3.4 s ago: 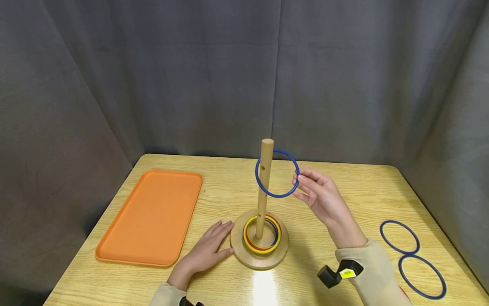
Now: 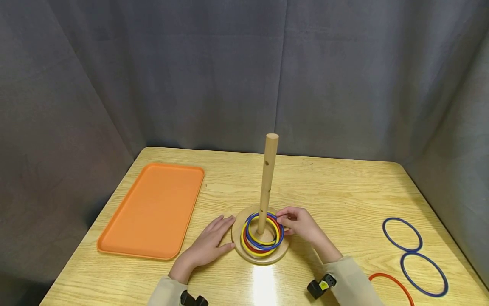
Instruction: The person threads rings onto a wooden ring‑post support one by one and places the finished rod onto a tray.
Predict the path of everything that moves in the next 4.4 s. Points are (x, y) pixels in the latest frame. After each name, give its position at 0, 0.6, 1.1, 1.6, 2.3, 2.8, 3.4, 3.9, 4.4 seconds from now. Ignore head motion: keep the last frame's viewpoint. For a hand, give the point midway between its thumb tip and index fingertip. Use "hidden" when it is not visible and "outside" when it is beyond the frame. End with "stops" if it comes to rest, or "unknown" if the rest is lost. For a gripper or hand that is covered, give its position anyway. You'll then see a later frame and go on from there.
right hand: (276, 214) (273, 219) (273, 220) (272, 222) (293, 210) (333, 196) (398, 204) unknown

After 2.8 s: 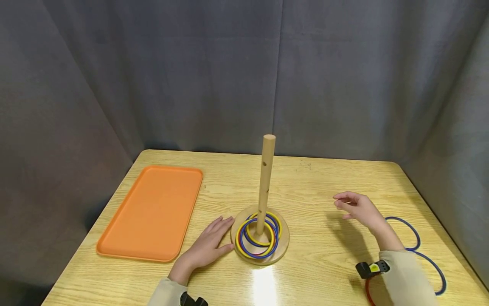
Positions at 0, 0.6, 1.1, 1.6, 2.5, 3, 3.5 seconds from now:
blue plastic ring: (401, 234) (401, 234) (399, 233) (396, 233) (368, 199) (348, 168) hidden
right hand: (331, 196) (396, 203) unknown

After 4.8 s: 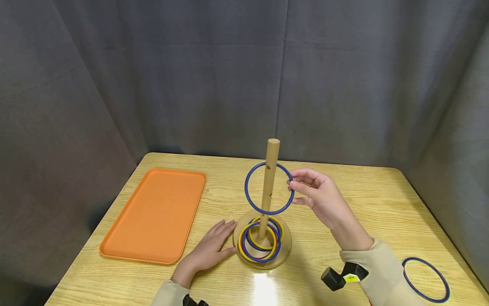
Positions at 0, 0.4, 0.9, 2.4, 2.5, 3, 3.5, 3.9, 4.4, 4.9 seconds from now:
blue plastic ring: (270, 189) (264, 206) (261, 227) (261, 240) stops
red plastic ring: hidden (392, 299) (392, 299) (392, 299) (392, 299) (392, 299) (392, 299) (391, 299) (372, 288) (344, 260)
right hand: (288, 178) (281, 194) (275, 214) (301, 215) (309, 217) (341, 242) (363, 261) (369, 269) (361, 262) (347, 239)

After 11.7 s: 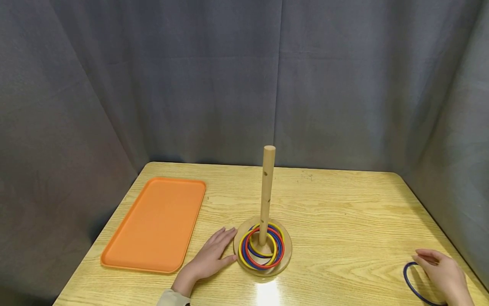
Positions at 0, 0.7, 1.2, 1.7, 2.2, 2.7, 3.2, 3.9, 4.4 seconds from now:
blue plastic ring: (428, 284) hidden hidden (403, 276) (393, 259) (375, 248) (357, 237) (343, 211) (324, 191)

